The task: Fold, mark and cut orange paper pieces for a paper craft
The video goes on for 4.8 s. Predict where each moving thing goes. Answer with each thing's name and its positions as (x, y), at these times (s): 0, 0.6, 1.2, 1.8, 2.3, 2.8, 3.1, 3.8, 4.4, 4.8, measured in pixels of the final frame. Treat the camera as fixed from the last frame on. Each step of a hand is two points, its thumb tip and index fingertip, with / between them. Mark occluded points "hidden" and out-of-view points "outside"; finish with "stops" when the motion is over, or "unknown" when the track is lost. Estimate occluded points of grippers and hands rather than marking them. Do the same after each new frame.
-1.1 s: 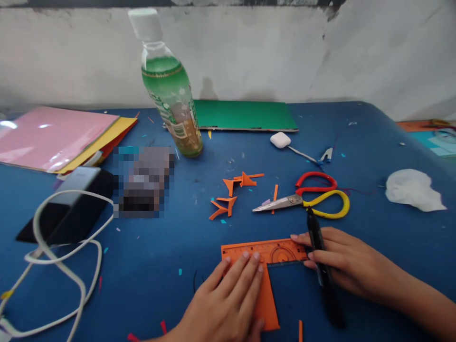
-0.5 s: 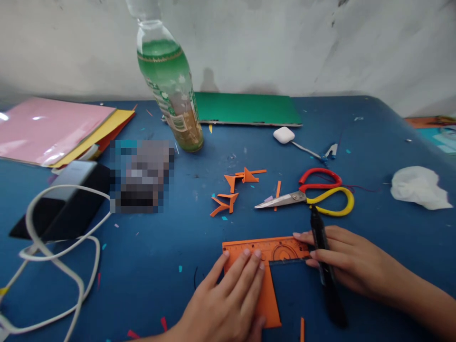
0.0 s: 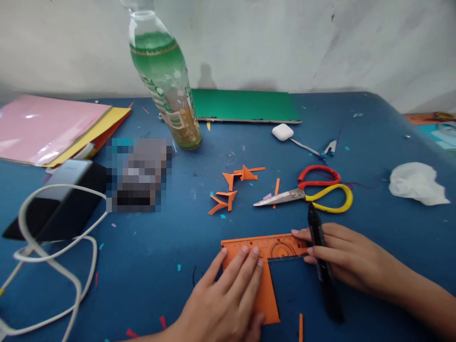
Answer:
black marker pen: (323, 263) (323, 263) (323, 263) (323, 263) (350, 276) (325, 212) (326, 213) (317, 219) (270, 223) (337, 269)
left hand: (263, 310)/(264, 264) (265, 311)/(264, 265) (264, 310)/(264, 265) (263, 309)/(265, 265) (268, 319)/(265, 264) (267, 318)/(265, 266) (268, 316)/(265, 264) (266, 317)/(265, 265) (266, 321)/(263, 263) (264, 327)/(269, 276)
right hand: (318, 253)/(304, 255) (320, 252)/(304, 256) (321, 253)/(304, 256) (321, 253)/(305, 256) (324, 264)/(317, 256) (299, 216)/(289, 221) (298, 219)/(289, 222) (282, 225)/(277, 227) (247, 233)/(242, 230) (299, 258)/(289, 238)

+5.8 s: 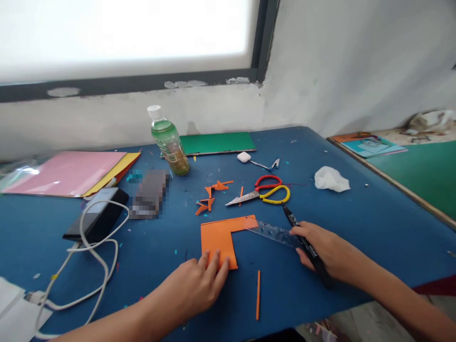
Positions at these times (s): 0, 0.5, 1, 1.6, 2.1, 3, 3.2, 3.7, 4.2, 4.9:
black marker pen: (307, 246) (315, 255) (285, 231) (274, 226) stops
clear plastic ruler: (275, 234) (275, 236) (253, 227) stops
L-shaped orange paper with black lines: (221, 240) (223, 241) (240, 244) stops
left hand: (212, 274)/(227, 260) (211, 270)/(221, 267) (271, 265)/(272, 244) (242, 272)/(243, 245) (241, 266)/(243, 245) stops
right hand: (302, 245)/(289, 233) (310, 252)/(297, 243) (286, 237)/(273, 232) (271, 225)/(261, 226) stops

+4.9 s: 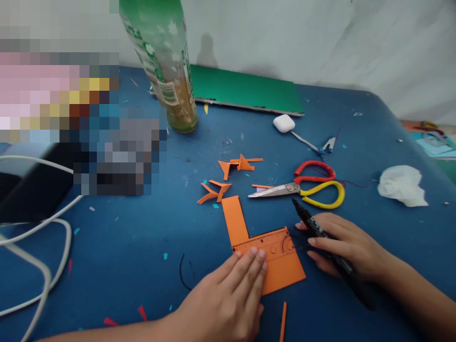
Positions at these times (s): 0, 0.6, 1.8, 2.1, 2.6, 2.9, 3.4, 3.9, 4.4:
black marker pen: (331, 252) (287, 212) (329, 200) (330, 200) (433, 241) (346, 219) (382, 228) outside outside
clear plastic ruler: (283, 244) (287, 243) (287, 241) (287, 241) (290, 242) (291, 247) (298, 259) (309, 336) (293, 294)
L-shaped orange paper with black lines: (265, 258) (264, 261) (265, 256) (265, 256) (268, 257) (269, 262) (268, 260) (270, 268) (244, 262)
left hand: (264, 301)/(270, 267) (265, 301)/(271, 267) (263, 294)/(273, 266) (262, 293)/(273, 266) (266, 296)/(275, 268) (269, 302)/(275, 270) (266, 309)/(278, 284) (244, 284)/(267, 233) (231, 301)/(222, 240)
right hand: (315, 244)/(310, 245) (260, 213)/(256, 227) (299, 196)/(292, 213) (302, 196)/(294, 212) (374, 234)/(338, 217) (315, 220)/(306, 219) (333, 223)/(321, 217) outside/(342, 339) (374, 335)/(347, 323)

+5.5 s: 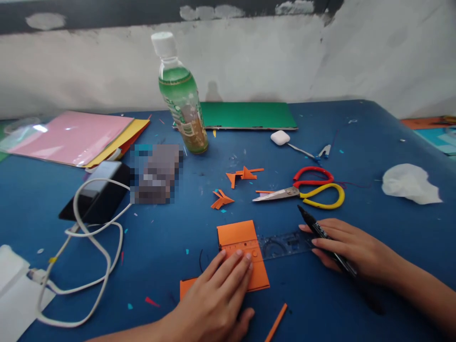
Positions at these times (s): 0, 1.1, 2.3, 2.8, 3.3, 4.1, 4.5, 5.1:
black marker pen: (337, 257) (337, 254) (339, 253) (266, 220) (255, 220) (374, 250) (363, 209) hidden
clear plastic ruler: (269, 248) (267, 246) (267, 246) (265, 250) (264, 252) (291, 287) outside (158, 306)
L-shaped orange paper with black lines: (239, 261) (239, 260) (239, 261) (239, 262) (239, 264) (238, 262) (239, 265) (235, 274)
left hand: (251, 308)/(255, 268) (243, 301)/(255, 264) (246, 299)/(257, 265) (243, 302)/(255, 266) (247, 303)/(255, 267) (246, 310)/(261, 283) (242, 305)/(255, 283) (126, 303)/(135, 272)
right hand: (320, 246)/(311, 244) (320, 244)/(312, 242) (323, 244)/(313, 241) (247, 233)/(240, 239) (236, 229)/(235, 236) (322, 230)/(308, 214) (373, 207)/(346, 190) (319, 194)/(312, 185)

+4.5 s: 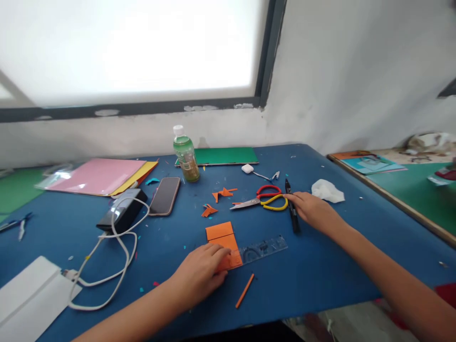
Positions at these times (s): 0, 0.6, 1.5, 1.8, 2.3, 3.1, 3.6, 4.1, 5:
clear plastic ruler: (252, 253) (177, 242) (166, 234) (163, 232) stops
L-shaped orange paper with black lines: (222, 248) (219, 254) (222, 254) (217, 187) (187, 169) (223, 190) (218, 187) (228, 192) (228, 192)
scissors with red and yellow handles: (259, 200) (259, 199) (272, 184) (274, 183) (241, 220) (240, 238) stops
left hand: (222, 269)/(231, 255) (152, 263)/(156, 247) (223, 223)/(221, 219) (199, 185)/(197, 191) (179, 192)/(175, 189) (195, 209)/(196, 211) (198, 210)/(197, 212) (207, 216)/(207, 216) (209, 216)/(210, 216)
right hand: (296, 203)/(283, 196) (272, 201)/(267, 196) (272, 195)/(273, 187) (270, 193)/(259, 189) (233, 242)/(238, 229) (232, 263)/(229, 238) (230, 278)/(232, 238) (230, 272)/(232, 241) (229, 254)/(233, 242)

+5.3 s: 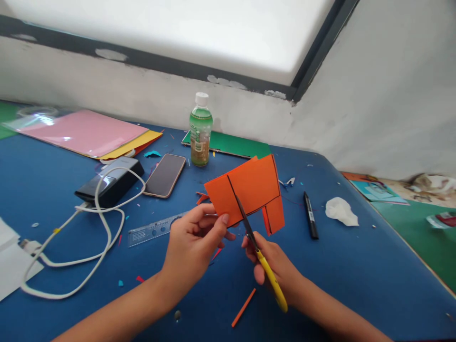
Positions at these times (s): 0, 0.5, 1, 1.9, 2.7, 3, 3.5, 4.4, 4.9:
L-shaped orange paper with black lines: (251, 190) (250, 189) (251, 189) (265, 217) (261, 210) (252, 221) (252, 221) (257, 229) (254, 241)
L-shaped orange paper: hidden hidden hidden hidden (258, 185) (204, 206) (204, 206) (224, 226) (229, 225)
small orange paper rectangle: hidden hidden hidden hidden (234, 231) (230, 226) (164, 206) (164, 212) (164, 212)
scissors with red and yellow handles: (256, 248) (256, 248) (255, 246) (255, 256) (255, 254) (254, 247) (282, 203) (290, 206) (290, 206)
left hand: (229, 216)/(228, 217) (228, 215)/(227, 217) (228, 216)/(228, 216) (233, 228)/(234, 247) (234, 227)/(235, 246) (228, 218)/(223, 239) (171, 199)/(159, 204) (227, 225)/(220, 225) (239, 233)/(233, 230)
right hand: (245, 259)/(244, 251) (247, 259)/(245, 252) (247, 257)/(247, 254) (235, 282)/(239, 252) (243, 261)/(243, 258) (244, 258)/(247, 260) (278, 212)/(284, 208) (260, 236)/(258, 222) (253, 227)/(253, 226)

